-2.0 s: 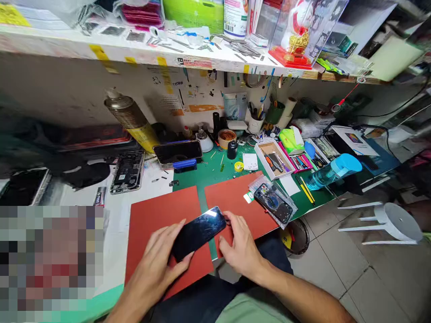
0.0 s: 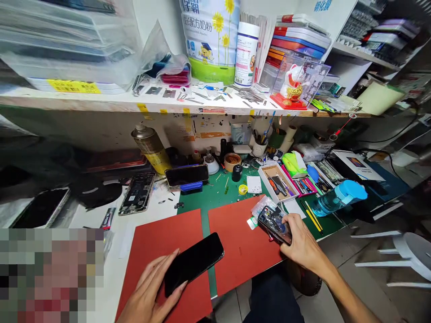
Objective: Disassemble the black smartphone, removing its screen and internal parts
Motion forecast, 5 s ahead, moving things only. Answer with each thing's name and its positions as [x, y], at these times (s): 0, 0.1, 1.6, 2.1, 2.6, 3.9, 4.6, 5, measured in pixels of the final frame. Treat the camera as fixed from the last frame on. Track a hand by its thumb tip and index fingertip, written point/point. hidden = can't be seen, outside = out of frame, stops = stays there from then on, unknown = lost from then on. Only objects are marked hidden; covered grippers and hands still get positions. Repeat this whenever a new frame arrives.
black smartphone: [194, 263] [194, 262] hidden hidden hidden [194, 266] [189, 269] [188, 269]
phone housing in clear plastic sleeve: [275, 223] [277, 223] [259, 163] stops
gray-handled precision screwdriver: hidden hidden hidden hidden [305, 200] [235, 246] [240, 234] [224, 239]
right hand: [288, 243]/[283, 225] [293, 238]/[286, 221] [277, 186]/[279, 183] [279, 186]/[282, 182] [301, 197]/[302, 198] [215, 248]/[236, 248] [237, 237]/[238, 226] [226, 245]/[218, 228]

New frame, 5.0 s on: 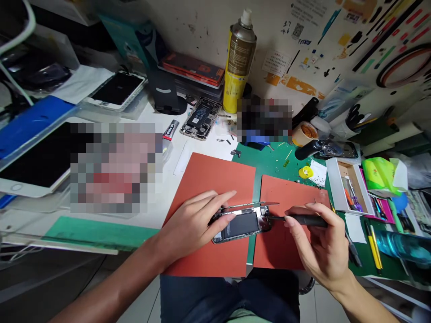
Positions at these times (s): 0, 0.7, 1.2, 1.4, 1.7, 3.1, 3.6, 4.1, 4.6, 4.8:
black smartphone: [241, 223] [238, 223] [238, 224] [235, 227] [229, 235] [240, 230] [245, 232] [268, 233] [306, 229] [306, 229]
gray-handled precision screwdriver: [302, 219] [298, 217] [291, 219] [289, 218] [284, 222] [296, 220] [333, 224] [353, 246] [354, 242] [348, 234]
left hand: [228, 211]/[237, 193] [226, 207]/[235, 191] [228, 208]/[236, 192] [229, 209]/[235, 192] [230, 213]/[235, 193] [228, 208]/[235, 191] [228, 214]/[236, 197] [238, 238]/[251, 216] [305, 231]/[303, 232] [301, 225]/[299, 227]
right hand: [291, 224]/[307, 204] [288, 221]/[297, 204] [284, 222]/[284, 212] [283, 220]/[281, 215] [281, 228]/[279, 219] [283, 220]/[283, 209] [325, 219]/[340, 213] [361, 238]/[357, 238] [354, 232]/[345, 229] [348, 225]/[340, 223]

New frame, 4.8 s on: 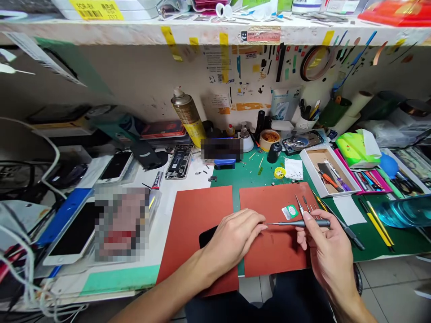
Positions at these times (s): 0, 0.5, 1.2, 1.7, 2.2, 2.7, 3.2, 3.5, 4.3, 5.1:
black smartphone: [214, 236] [214, 236] [214, 236] [230, 236] [226, 235] [225, 235] [209, 242] [203, 247] [184, 251] [191, 247]
gray-handled precision screwdriver: [303, 223] [299, 223] [314, 226] [294, 218] [297, 211] [280, 217] [276, 208] stops
left hand: [263, 228]/[266, 229] [245, 182]/[245, 187] [236, 182]/[239, 182] [216, 259]/[217, 225] [217, 257]/[220, 229] [211, 257]/[222, 232] [206, 259]/[221, 234] [210, 262]/[218, 232] [202, 236]/[212, 218] [200, 234]/[208, 218]
right hand: [304, 214]/[310, 213] [299, 214]/[307, 214] [309, 224]/[318, 223] [298, 224]/[293, 222] [299, 223]/[296, 218] [284, 231]/[279, 223] [249, 244]/[233, 214] [249, 240]/[227, 218] [252, 229]/[249, 229] [244, 228]/[236, 223]

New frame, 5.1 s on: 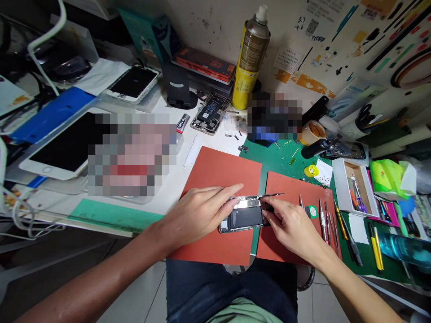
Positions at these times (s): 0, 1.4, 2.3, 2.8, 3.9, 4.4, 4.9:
left hand: [235, 202]/[242, 188] [234, 202]/[241, 190] [234, 202]/[242, 190] [233, 204]/[242, 192] [231, 209]/[240, 201] stops
right hand: [268, 211]/[260, 202] [273, 225]/[273, 227] [270, 215]/[260, 207] [270, 219]/[262, 209] [273, 210]/[267, 212] [274, 212]/[267, 212] [270, 223]/[262, 216]

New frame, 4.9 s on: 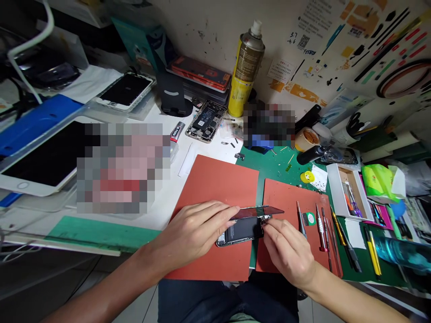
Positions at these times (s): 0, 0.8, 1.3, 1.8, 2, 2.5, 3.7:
left hand: [229, 219]/[238, 212] [227, 220]/[239, 214] [227, 218]/[237, 213] [227, 218]/[236, 211] [228, 215]/[238, 208] [229, 210]/[233, 202] [223, 214]/[234, 207]
right hand: [269, 233]/[261, 227] [273, 238]/[260, 225] [274, 238]/[261, 220] [275, 254]/[261, 237] [286, 259]/[277, 251] [280, 255]/[276, 249] [276, 251]/[272, 246]

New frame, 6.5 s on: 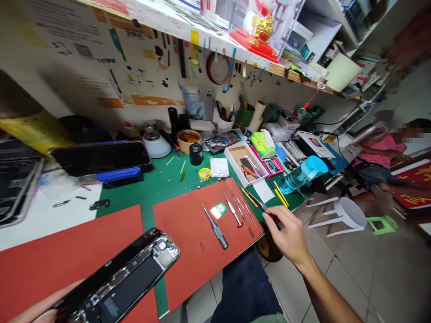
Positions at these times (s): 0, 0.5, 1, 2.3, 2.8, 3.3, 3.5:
black smartphone: hidden [128, 285] [124, 291] hidden [126, 287] [108, 303] [98, 311]
silver screwdriver with red cap: [233, 210] [233, 210] [233, 210] [233, 210] [233, 210] [214, 250] [198, 252]

